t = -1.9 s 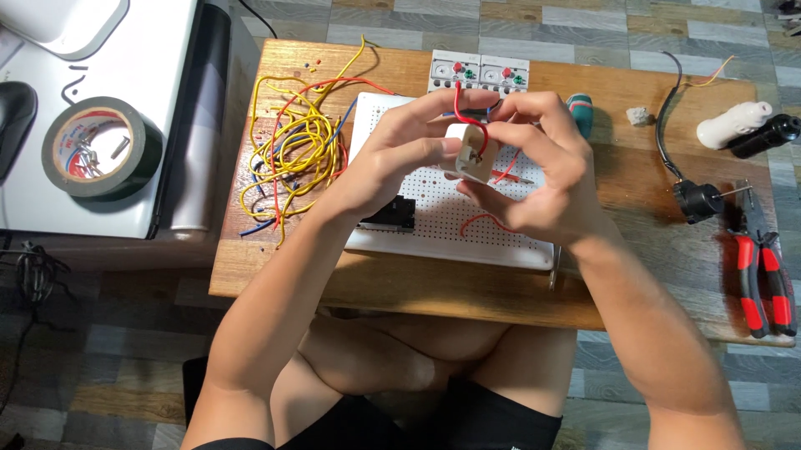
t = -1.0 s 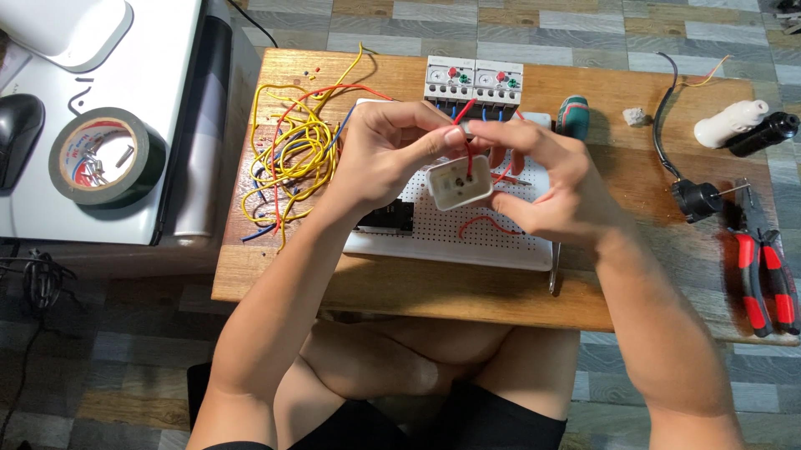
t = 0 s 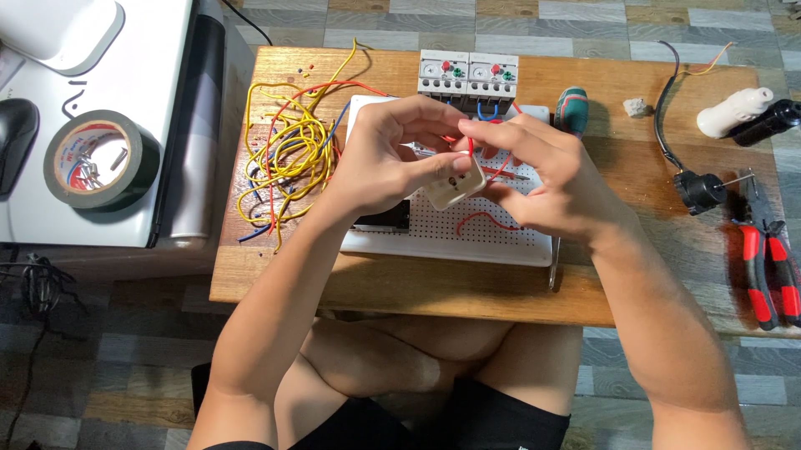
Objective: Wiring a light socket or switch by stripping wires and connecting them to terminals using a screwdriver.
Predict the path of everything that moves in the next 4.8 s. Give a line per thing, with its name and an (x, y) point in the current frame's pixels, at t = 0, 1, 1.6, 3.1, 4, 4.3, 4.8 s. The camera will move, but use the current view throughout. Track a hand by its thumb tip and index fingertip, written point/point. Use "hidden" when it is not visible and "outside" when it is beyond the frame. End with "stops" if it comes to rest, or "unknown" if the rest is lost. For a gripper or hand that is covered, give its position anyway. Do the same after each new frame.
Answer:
white switch box with red lead: (456, 183) (457, 178) (448, 153) (457, 184) stops
short red wire: (484, 215) (484, 215) (475, 216) (500, 164) (484, 161) (477, 162) (462, 172)
left hand: (470, 166)/(464, 126) (466, 148)/(487, 144) (452, 123)/(470, 120) (470, 153)/(472, 183) stops
right hand: (474, 184)/(465, 126) (487, 165)/(466, 132) (479, 230)/(472, 214) (507, 145)/(494, 160) (481, 155)/(490, 153) (481, 158)/(486, 155) (480, 176)/(476, 166)

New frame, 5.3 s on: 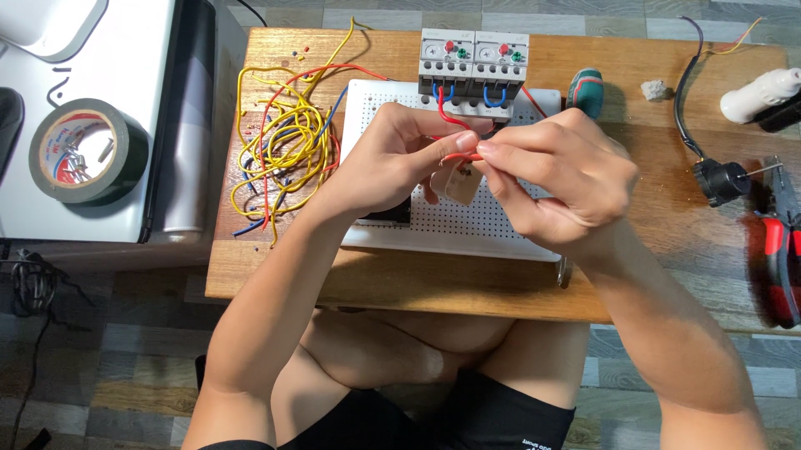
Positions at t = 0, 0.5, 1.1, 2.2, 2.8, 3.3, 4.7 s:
white switch box with red lead: (458, 179) (462, 142) (461, 149) (432, 139) stops
short red wire: (466, 156) (514, 128) (498, 147) (526, 111) (483, 139) (477, 186) (474, 185)
left hand: (473, 140)/(482, 165) (463, 120)/(481, 94) (464, 125)/(484, 101) (481, 150)/(465, 144) (474, 140)/(471, 139) (480, 149)/(474, 152) (481, 151)/(471, 154)
right hand: (487, 160)/(483, 152) (520, 123)/(520, 116) (497, 133)/(484, 137) (516, 116)/(519, 107) (475, 148)/(480, 161) (509, 134)/(497, 137) (500, 138)/(496, 137)

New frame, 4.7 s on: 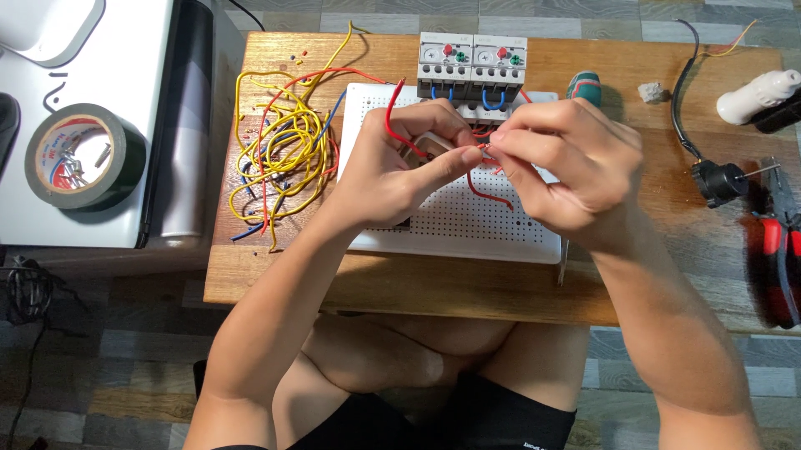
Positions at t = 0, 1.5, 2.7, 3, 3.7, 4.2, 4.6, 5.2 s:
right hand: (498, 141)/(494, 140) (494, 141)/(497, 139) (483, 157)/(491, 152) (488, 155)/(495, 147) (492, 157)/(497, 157) (498, 156)/(499, 151) (495, 164)/(493, 161) (489, 166)/(491, 156)

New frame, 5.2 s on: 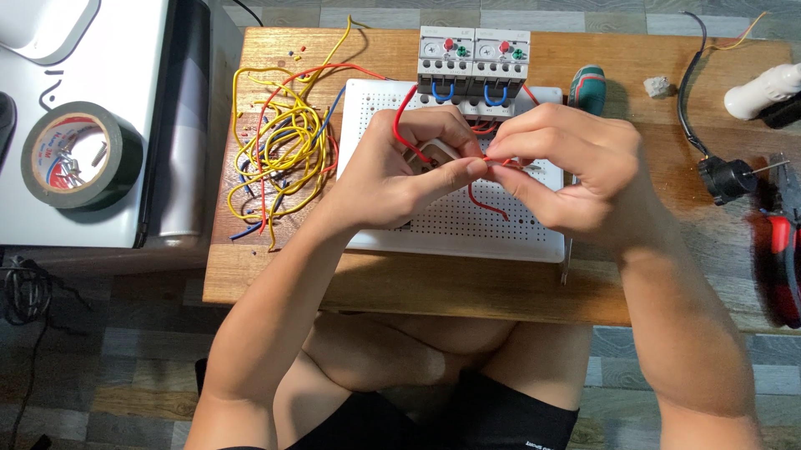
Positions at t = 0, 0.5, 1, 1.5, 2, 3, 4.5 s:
white switch box with red lead: (433, 154) (433, 153) (438, 143) (465, 131) (470, 157) (477, 188) (477, 188)
short red wire: (472, 196) (475, 194) (480, 172) (502, 138) (551, 70) hidden outside
red and black pliers: (787, 222) (787, 222) (787, 222) (787, 222) (787, 222) (787, 222) (746, 218)
left hand: (486, 163)/(477, 166) (484, 160)/(476, 166) (488, 143)/(477, 146) (521, 117)/(505, 129) (480, 204)/(492, 171) (612, 254)/(624, 242) (783, 295)/(745, 318)
right hand: (489, 163)/(491, 153) (495, 153)/(490, 150) (483, 164)/(496, 157) (490, 162)/(503, 155) (553, 81)/(559, 79) outside outside

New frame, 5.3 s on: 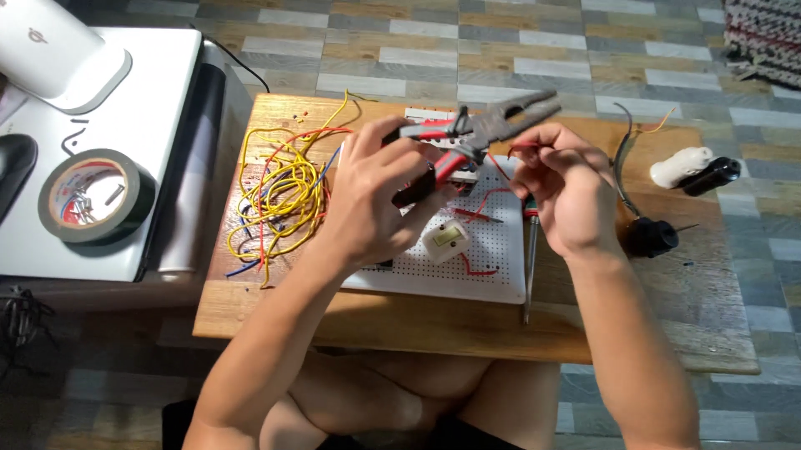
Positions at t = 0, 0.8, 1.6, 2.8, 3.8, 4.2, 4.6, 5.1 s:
short red wire: (519, 150) (541, 167) (541, 160) (592, 176) (600, 173) (589, 174) (536, 195) (309, 219)
red and black pliers: (469, 138) (490, 165) (489, 163) (491, 168) (489, 169) (483, 169) (433, 209) (297, 283)
left hand: (453, 188)/(426, 185) (450, 188)/(427, 192) (457, 182)/(426, 191) (470, 206)/(440, 196) (458, 193)/(433, 194) (457, 192)/(434, 122) (401, 251)/(390, 204) (315, 332)/(312, 333)
right hand: (539, 154)/(517, 140) (541, 169)/(533, 160) (548, 172)/(535, 169) (537, 172)/(545, 160) (539, 170)/(545, 165) (533, 171)/(536, 171) (502, 219)/(496, 191) (320, 244)/(318, 249)

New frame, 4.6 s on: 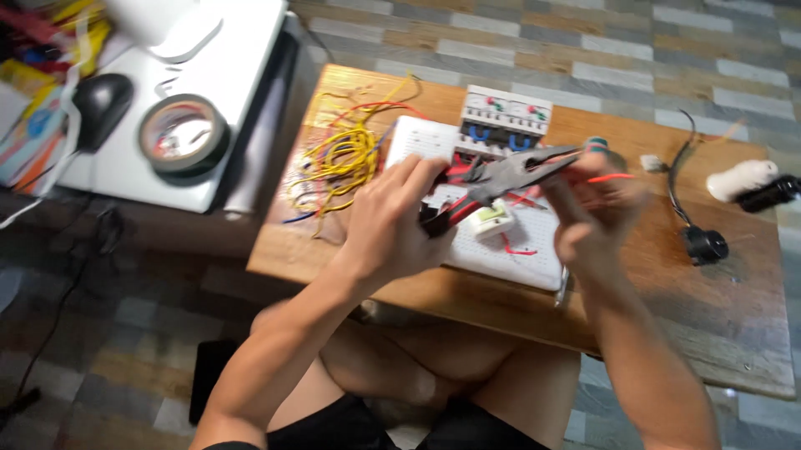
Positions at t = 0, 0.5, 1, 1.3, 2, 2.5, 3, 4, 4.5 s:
short red wire: (588, 180) (367, 179) (387, 167) (390, 162) (365, 182) (612, 70) (594, 119) (599, 120) (600, 126)
red and black pliers: (484, 183) (345, 239) (342, 234) (340, 223) (339, 222) (444, 85) (484, 127) (493, 134) (490, 136)
left hand: (448, 218)/(446, 170) (355, 285)/(353, 286) (361, 271)/(344, 250) (344, 250)/(334, 265) (335, 251)/(330, 276) (447, 156)/(419, 168) (465, 153)/(444, 155) (465, 153)/(449, 157) (455, 137)/(435, 114)
right hand: (552, 198)/(547, 174) (373, 204)/(370, 208) (386, 181)/(380, 189) (384, 177)/(379, 182) (368, 188)/(368, 188) (559, 88)/(551, 84) (540, 129)/(543, 122) (542, 135)/(535, 133) (537, 139)/(534, 134)

